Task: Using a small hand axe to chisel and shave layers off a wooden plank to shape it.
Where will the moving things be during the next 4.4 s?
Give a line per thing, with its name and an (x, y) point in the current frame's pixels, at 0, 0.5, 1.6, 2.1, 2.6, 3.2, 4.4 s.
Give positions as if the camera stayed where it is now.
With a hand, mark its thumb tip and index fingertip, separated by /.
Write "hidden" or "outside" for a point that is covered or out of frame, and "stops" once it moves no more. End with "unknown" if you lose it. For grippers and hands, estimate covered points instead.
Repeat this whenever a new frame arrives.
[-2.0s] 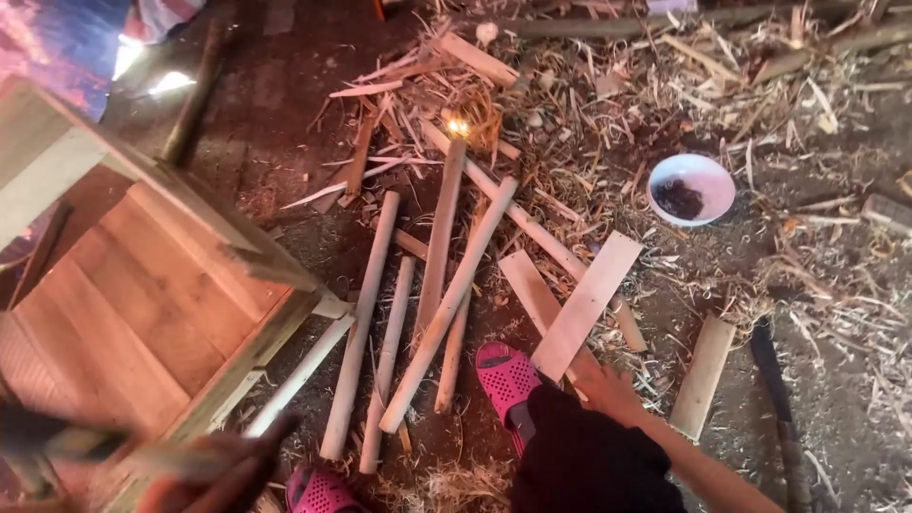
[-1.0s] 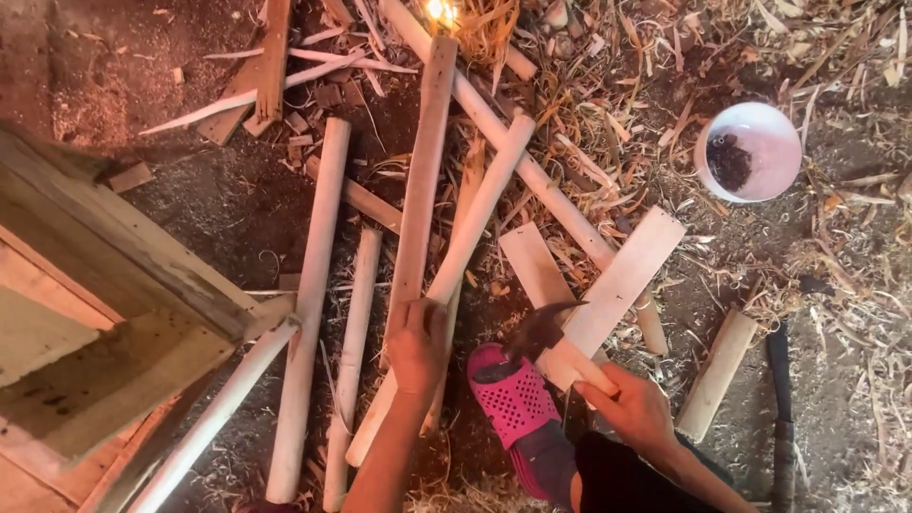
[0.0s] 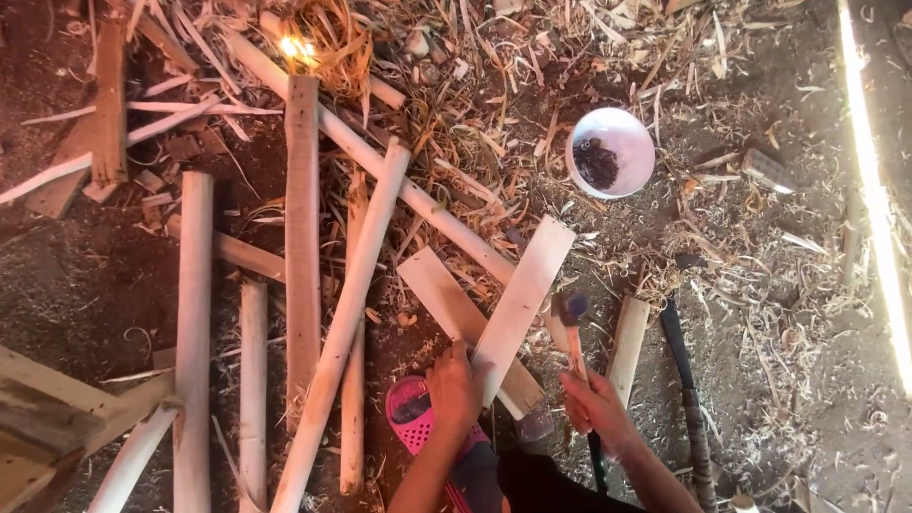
claw hammer with black grip: (581, 382) (583, 348) (610, 353) (585, 351) (602, 325) (572, 371) (572, 352)
short pale wooden plank: (522, 308) (518, 290) (518, 303) (516, 307) (505, 310) (495, 330) (501, 329)
left hand: (486, 366)/(467, 347) (478, 355)/(465, 333) (483, 355)/(469, 324) (474, 358)/(477, 325) (440, 346)/(438, 334) (398, 351)/(406, 343) (506, 361)/(501, 336)
right hand: (565, 378)/(569, 393) (564, 315)/(567, 343) (602, 335)/(570, 296) (601, 437)/(579, 363) (603, 343)/(604, 329) (559, 400)/(565, 375) (548, 351)/(560, 359)

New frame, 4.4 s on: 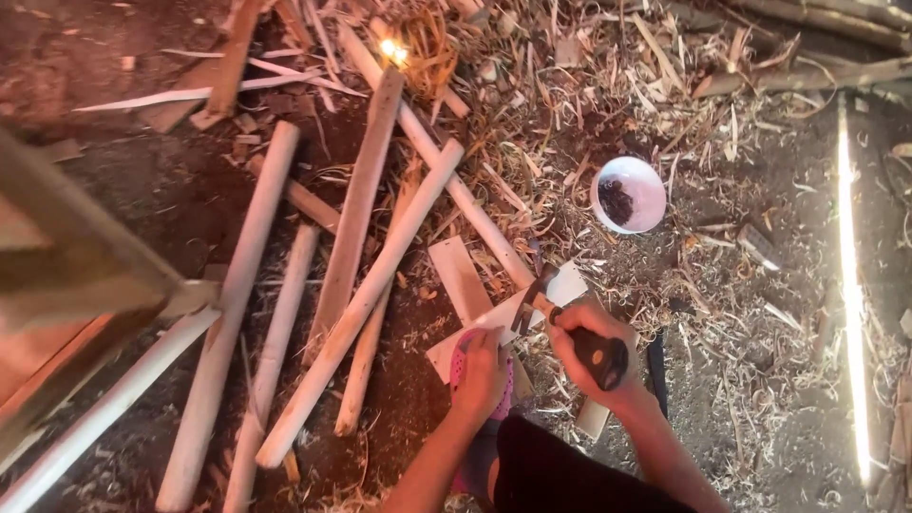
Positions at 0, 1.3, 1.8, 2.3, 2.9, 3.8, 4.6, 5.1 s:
claw hammer with black grip: (570, 331) (650, 300) (653, 307) (640, 321) (621, 323) (643, 364) (648, 284) (680, 346)
short pale wooden plank: (506, 319) (523, 305) (523, 305) (523, 305) (523, 305) (512, 317) (546, 297) (500, 240)
left hand: (503, 352)/(502, 330) (564, 251)/(559, 254) (473, 300)/(472, 299) (456, 278)/(456, 273) (438, 249)/(437, 236) (514, 331)/(506, 304) (543, 312)/(549, 295) (496, 246)/(481, 233)
right hand: (550, 327)/(559, 335) (670, 292)/(660, 294) (662, 296)/(654, 298) (600, 293)/(595, 298) (569, 293)/(565, 290) (611, 336)/(609, 350) (616, 268)/(611, 258) (641, 321)/(636, 334)

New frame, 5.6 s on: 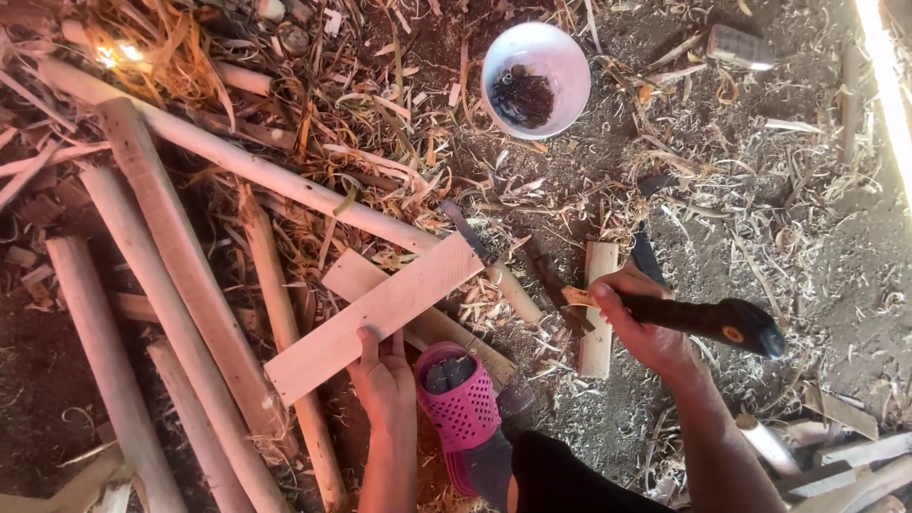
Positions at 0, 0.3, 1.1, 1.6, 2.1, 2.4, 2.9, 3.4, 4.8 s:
claw hammer with black grip: (648, 309) (641, 315) (594, 321) (560, 329) (590, 326) (558, 325) (547, 334) (543, 236) (489, 184)
short pale wooden plank: (376, 316) (379, 317) (400, 369) (420, 356) (418, 356) (417, 357) (414, 359) (415, 360) (402, 363)
left hand: (361, 329)/(339, 321) (371, 344)/(367, 336) (416, 419)/(407, 404) (411, 426)/(379, 394) (416, 419)/(377, 391) (416, 417)/(378, 390) (415, 416)/(377, 390) (417, 418)/(378, 390) (403, 420)/(362, 398)
right hand: (596, 290)/(594, 305) (587, 295)/(587, 313) (540, 291)/(531, 293) (509, 296)/(510, 302) (548, 289)/(548, 297) (522, 290)/(516, 297) (502, 302)/(506, 318) (495, 231)/(501, 251) (453, 204)/(462, 215)

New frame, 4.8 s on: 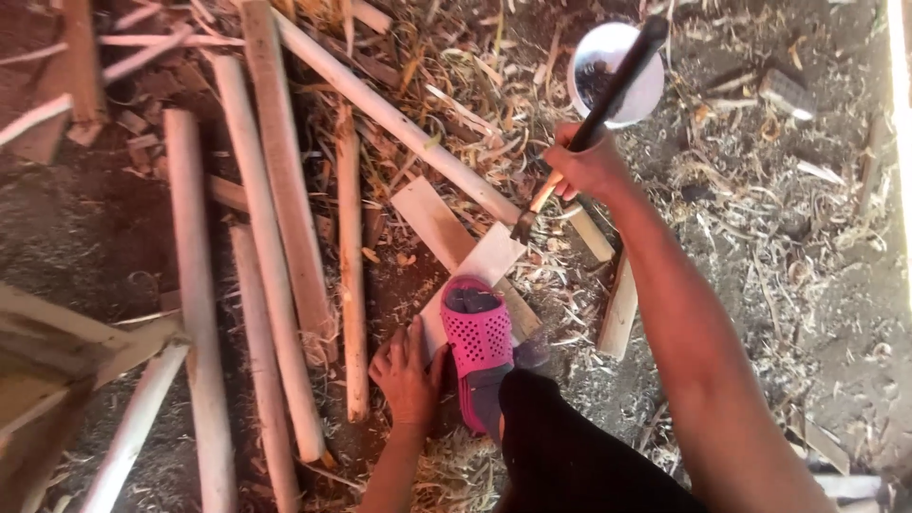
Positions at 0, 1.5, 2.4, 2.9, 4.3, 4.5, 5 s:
claw hammer with black grip: (584, 140) (611, 250) (589, 229) (562, 166) (687, 278) (694, 274) (676, 285)
short pale wooden plank: (456, 295) (454, 291) (453, 290) (440, 294) (479, 283) (481, 280) (465, 290)
left hand: (446, 347)/(414, 319) (449, 342)/(418, 312) (452, 338)/(417, 308) (438, 329)/(423, 310) (520, 207)/(522, 203) (464, 276)/(457, 273) (450, 306)/(446, 306)
right hand: (545, 153)/(553, 163) (570, 229)/(576, 227) (536, 237)/(526, 230) (491, 189)/(497, 200) (640, 250)/(639, 253) (648, 244)/(643, 244) (636, 254)/(635, 256)

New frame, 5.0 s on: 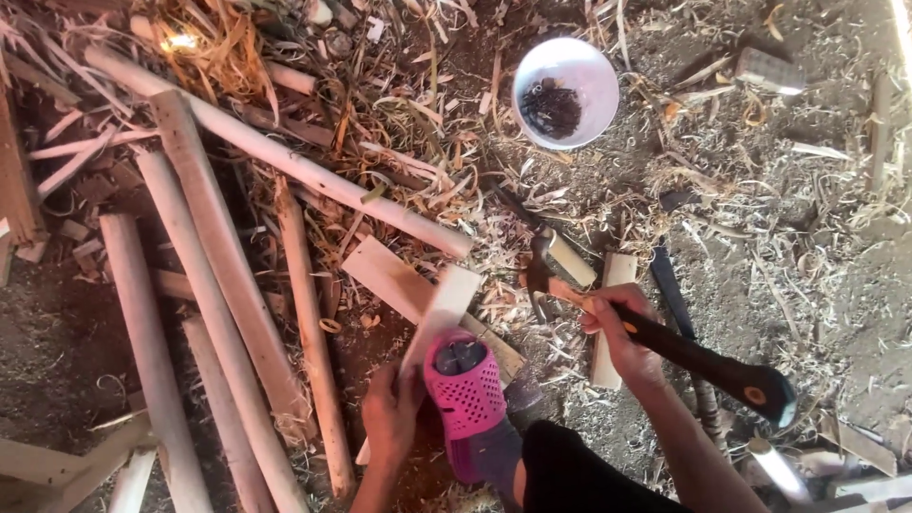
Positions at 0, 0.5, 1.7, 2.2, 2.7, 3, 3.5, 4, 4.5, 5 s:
claw hammer with black grip: (641, 331) (625, 354) (614, 343) (621, 356) (629, 345) (632, 346) (652, 343) (663, 351) (653, 346) (635, 351)
short pale wooden plank: (420, 356) (310, 389) (249, 371) stops
short wooden plank with darker streak: (423, 304) (423, 304) (423, 304) (434, 312) (432, 313) (424, 322) (431, 295) (430, 315) (421, 312) (421, 312)
left hand: (409, 372)/(408, 370) (302, 373)/(342, 357) (405, 326)/(404, 329) (355, 261)/(354, 261) (417, 326)/(428, 299) (443, 315)/(431, 300) (432, 303)/(419, 296) (430, 337)/(429, 309) (400, 303)/(407, 292) (354, 266)/(351, 250)
right hand: (595, 300)/(594, 300) (574, 322)/(574, 312) (560, 307)/(560, 303) (554, 310)/(555, 303) (568, 300)/(565, 299) (571, 299)/(566, 299) (580, 296)/(572, 297) (609, 297)/(599, 300) (598, 293)/(590, 297) (573, 302)/(573, 302)

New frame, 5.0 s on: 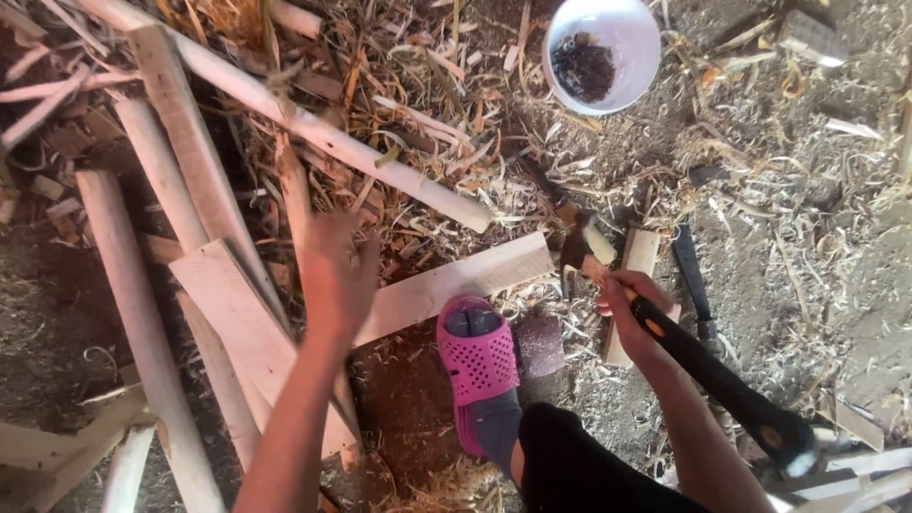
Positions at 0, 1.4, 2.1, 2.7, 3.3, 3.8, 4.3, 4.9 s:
claw hammer with black grip: (670, 335) (670, 336) (660, 345) (560, 360) (489, 363) (490, 352) (594, 284) (608, 338)
short wooden plank with darker streak: (445, 289) (453, 297) (411, 209) (507, 220) (470, 224) (473, 238) (469, 241) (498, 220)
left hand: (372, 236)/(369, 218) (425, 326)/(407, 304) (442, 293)/(419, 266) (509, 346)/(470, 254) (477, 325)/(465, 247) (455, 310)/(499, 291) (459, 309)/(458, 273) (489, 311)/(472, 251)
right hand: (604, 281)/(602, 280) (607, 282)/(600, 278) (594, 288)/(590, 278) (520, 286)/(494, 273) (557, 271)/(559, 263) (512, 294)/(503, 300) (590, 214)/(586, 219) (599, 260)/(583, 271)

